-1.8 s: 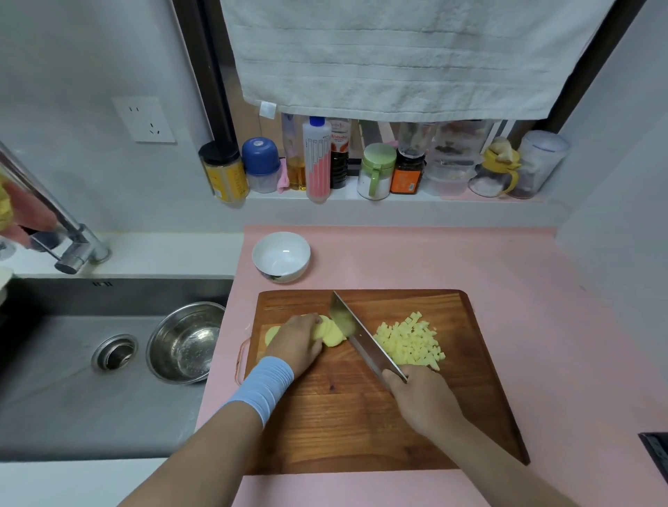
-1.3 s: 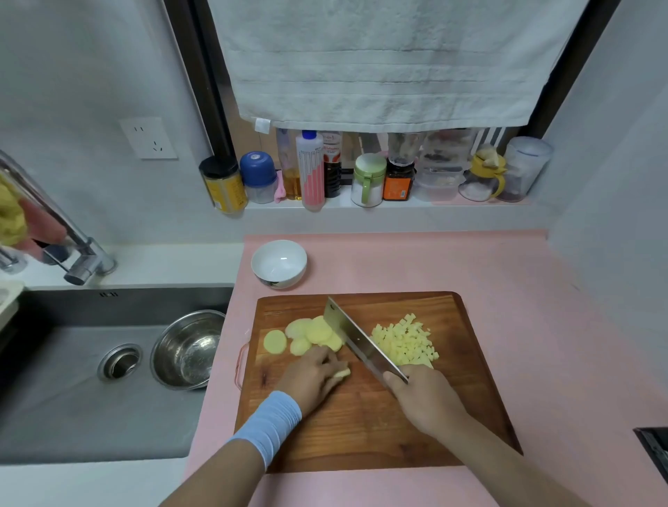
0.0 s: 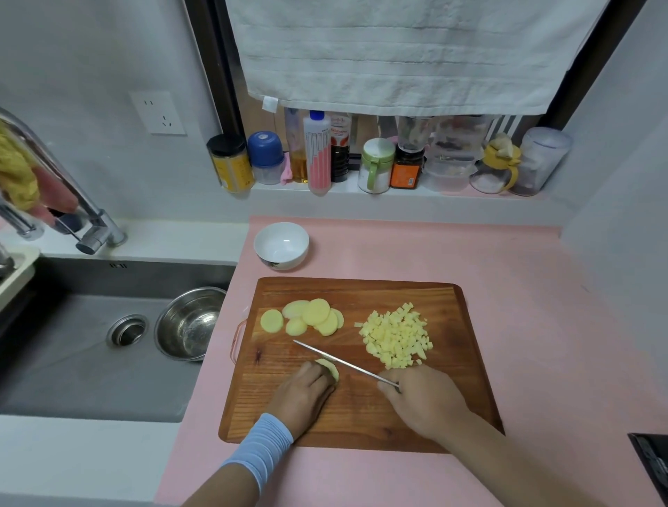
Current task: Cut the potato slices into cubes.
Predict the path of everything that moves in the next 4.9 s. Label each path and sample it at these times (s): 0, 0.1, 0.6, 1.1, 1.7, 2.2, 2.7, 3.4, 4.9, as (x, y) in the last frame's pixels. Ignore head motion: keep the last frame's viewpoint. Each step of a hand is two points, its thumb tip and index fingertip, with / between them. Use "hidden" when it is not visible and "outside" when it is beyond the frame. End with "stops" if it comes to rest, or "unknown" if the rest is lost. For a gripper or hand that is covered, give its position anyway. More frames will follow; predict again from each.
steel cleaver: (348, 364) (339, 368) (340, 371) (373, 356) (365, 344) (324, 366) (329, 359) (321, 363) (321, 370)
left hand: (332, 382)/(331, 382) (331, 382)/(331, 381) (332, 383)/(333, 382) (332, 324)/(336, 332) (309, 348)/(312, 347) (326, 384)/(325, 383) (325, 382)/(324, 382) (326, 386)/(324, 386) (322, 385)/(320, 389)
right hand: (379, 377)/(387, 395) (373, 380)/(378, 390) (373, 380)/(373, 382) (400, 375)/(397, 363) (391, 362)/(400, 385) (356, 376)/(368, 391) (361, 377)/(378, 397) (354, 379)/(368, 397) (353, 390)/(368, 406)

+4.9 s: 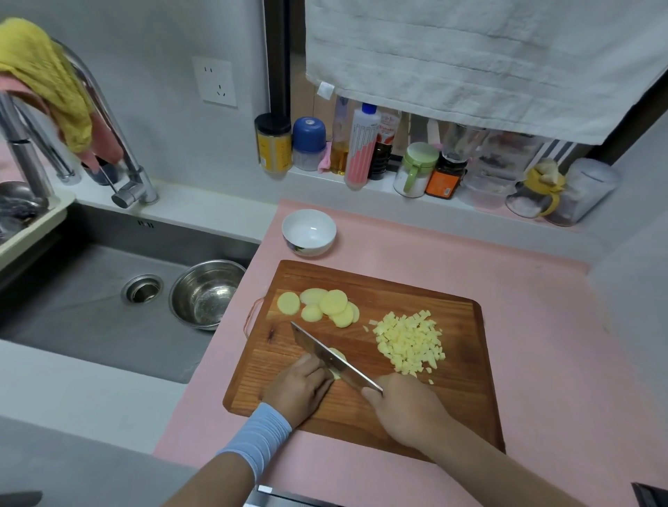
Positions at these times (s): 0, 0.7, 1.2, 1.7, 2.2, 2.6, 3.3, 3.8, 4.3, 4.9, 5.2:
steel cleaver: (335, 359) (330, 356) (347, 327) (368, 334) (375, 348) (381, 346) (383, 347) (382, 360) (377, 359) (373, 359) (363, 363)
round potato slice: (334, 363) (335, 363) (336, 366) (344, 371) (337, 369) (343, 368) (338, 370) (345, 368) (340, 369) (341, 374) (341, 378)
left hand: (331, 374)/(328, 378) (332, 376)/(330, 378) (329, 376)/(328, 353) (349, 378)/(344, 352) (338, 357)/(341, 328) (345, 369)/(344, 347) (331, 356)/(336, 347) (354, 383)/(347, 347) (327, 386)/(321, 376) (343, 387)/(337, 362) (350, 392)/(336, 370)
right hand: (363, 384)/(376, 402) (358, 386)/(368, 404) (374, 352)/(389, 378) (390, 357)/(402, 385) (398, 374)/(404, 397) (404, 374)/(410, 397) (406, 376)/(410, 398) (404, 388)/(411, 413) (392, 389)/(396, 418) (393, 389)/(400, 418) (383, 391)/(391, 419)

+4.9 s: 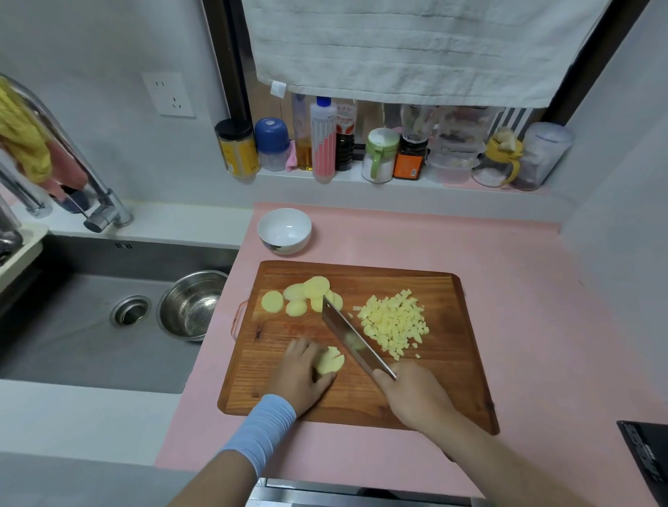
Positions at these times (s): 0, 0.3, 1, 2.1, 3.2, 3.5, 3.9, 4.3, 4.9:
steel cleaver: (356, 341) (347, 346) (345, 361) (339, 358) (334, 360) (315, 347) (315, 352) (324, 359) (352, 338)
round potato slice: (330, 361) (330, 364) (335, 361) (333, 360) (331, 360) (330, 360) (329, 357) (329, 357) (323, 374)
left hand: (333, 373)/(325, 350) (340, 376)/(324, 357) (335, 373)/(329, 378) (334, 373)/(331, 377) (330, 376)/(329, 379) (327, 378)/(325, 382) (327, 377)/(326, 381) (326, 379)/(326, 382) (329, 376)/(316, 365)
right hand: (378, 365)/(387, 392) (369, 369)/(379, 394) (376, 381)/(384, 403) (368, 381)/(387, 405) (362, 386)/(380, 410) (343, 373)/(352, 392) (345, 375)/(360, 399) (351, 385)/(370, 408) (378, 356)/(393, 380)

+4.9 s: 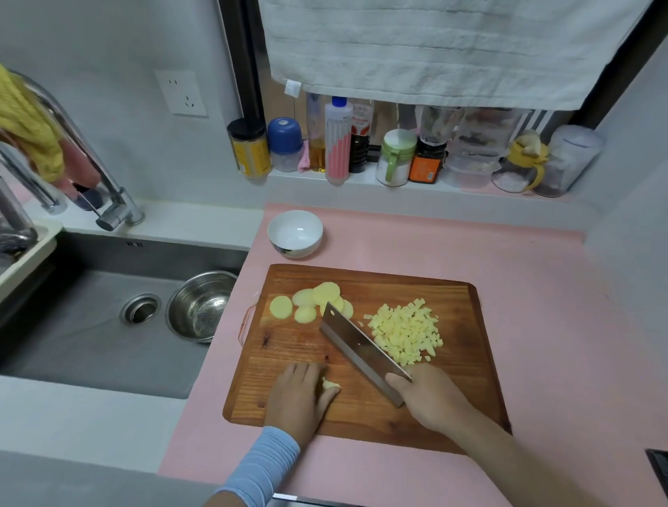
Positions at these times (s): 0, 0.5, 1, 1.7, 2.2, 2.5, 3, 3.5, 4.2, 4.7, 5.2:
steel cleaver: (363, 350) (396, 317) (391, 351) (392, 354) (416, 332) (448, 322) (423, 332) (424, 318) (389, 322) (387, 335) (365, 356)
round potato slice: (331, 385) (380, 361) hidden hidden hidden hidden hidden hidden hidden hidden hidden
round potato slice: (326, 293) (326, 293) (326, 293) (326, 293) (326, 293) (326, 293) (332, 291) (331, 296) (343, 331) (359, 369) (359, 368)
pile of diced potato: (405, 330) (405, 330) (405, 330) (405, 330) (420, 318) (415, 331) (428, 317) (436, 313) (423, 319) stops
left hand: (338, 388)/(324, 375) (364, 335)/(362, 330) (357, 334)/(375, 338) (309, 318)/(322, 311) (362, 331)/(368, 317) (380, 318)/(388, 303) (325, 297)/(334, 282) (335, 305)/(331, 280) (353, 344)/(342, 315) (360, 381)/(362, 364) (364, 377)/(358, 382)
right hand: (390, 371)/(406, 397) (424, 338)/(424, 356) (434, 385)/(432, 371) (418, 374)/(426, 400) (440, 352)/(445, 377) (475, 349)/(490, 378) (448, 358)/(460, 386) (446, 338)/(444, 362) (415, 349)/(420, 374) (415, 358)/(424, 385) (398, 367)/(403, 378)

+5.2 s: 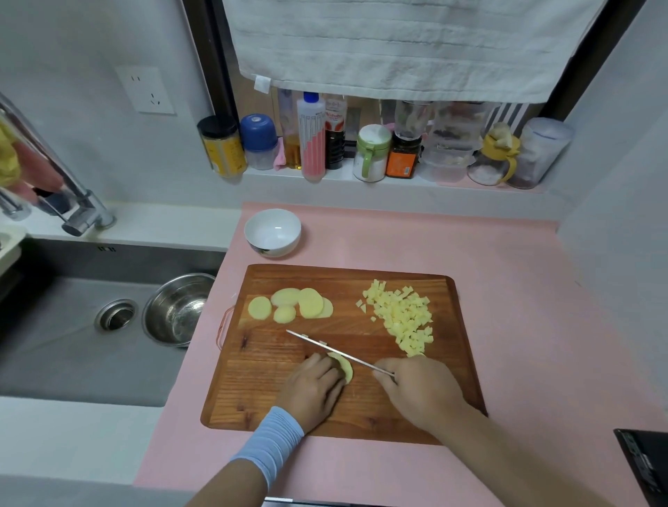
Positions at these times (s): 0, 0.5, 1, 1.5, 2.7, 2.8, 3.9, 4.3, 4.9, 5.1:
steel cleaver: (342, 354) (346, 367) (383, 346) (397, 332) (342, 362) (344, 361) (341, 365) (326, 351) (326, 360) (334, 363)
left hand: (343, 376)/(338, 381) (342, 375)/(343, 374) (339, 308)/(344, 318) (357, 286)/(370, 288) (341, 377)/(337, 376) (340, 377)/(337, 376) (339, 379)/(338, 381) stops
right hand: (376, 364)/(381, 375) (380, 385)/(382, 390) (428, 394)/(428, 377) (431, 373)/(435, 361) (377, 381)/(385, 397) (377, 383)/(388, 407) (375, 387)/(385, 408) (358, 373)/(370, 393) (359, 380)/(374, 404) (368, 384)/(384, 410)

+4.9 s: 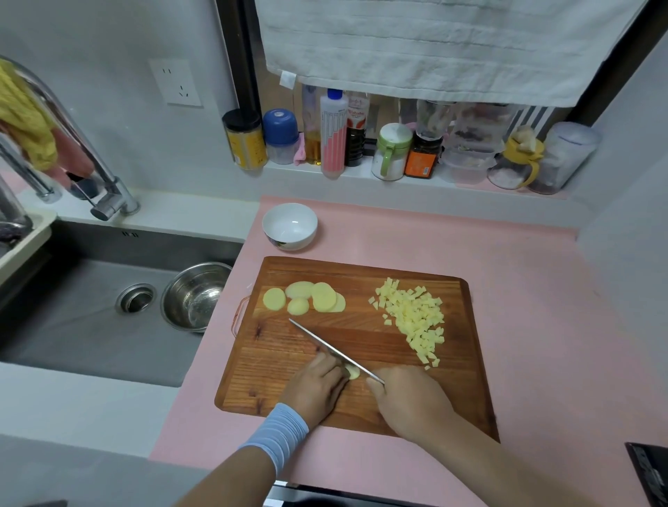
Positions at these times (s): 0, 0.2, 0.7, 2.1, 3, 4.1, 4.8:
steel cleaver: (337, 352) (345, 356) (330, 345) (344, 331) (351, 357) (372, 342) (358, 349)
left hand: (347, 373)/(344, 376) (346, 373)/(345, 376) (344, 373)/(340, 379) (283, 337)/(295, 331) (327, 317)/(332, 318) (348, 376)/(340, 346) (339, 379)/(344, 373)
right hand: (369, 374)/(383, 399) (377, 379)/(392, 405) (359, 367)/(373, 390) (374, 350)/(376, 366) (401, 363)/(388, 353) (396, 369)/(399, 392) (386, 376)/(392, 402)

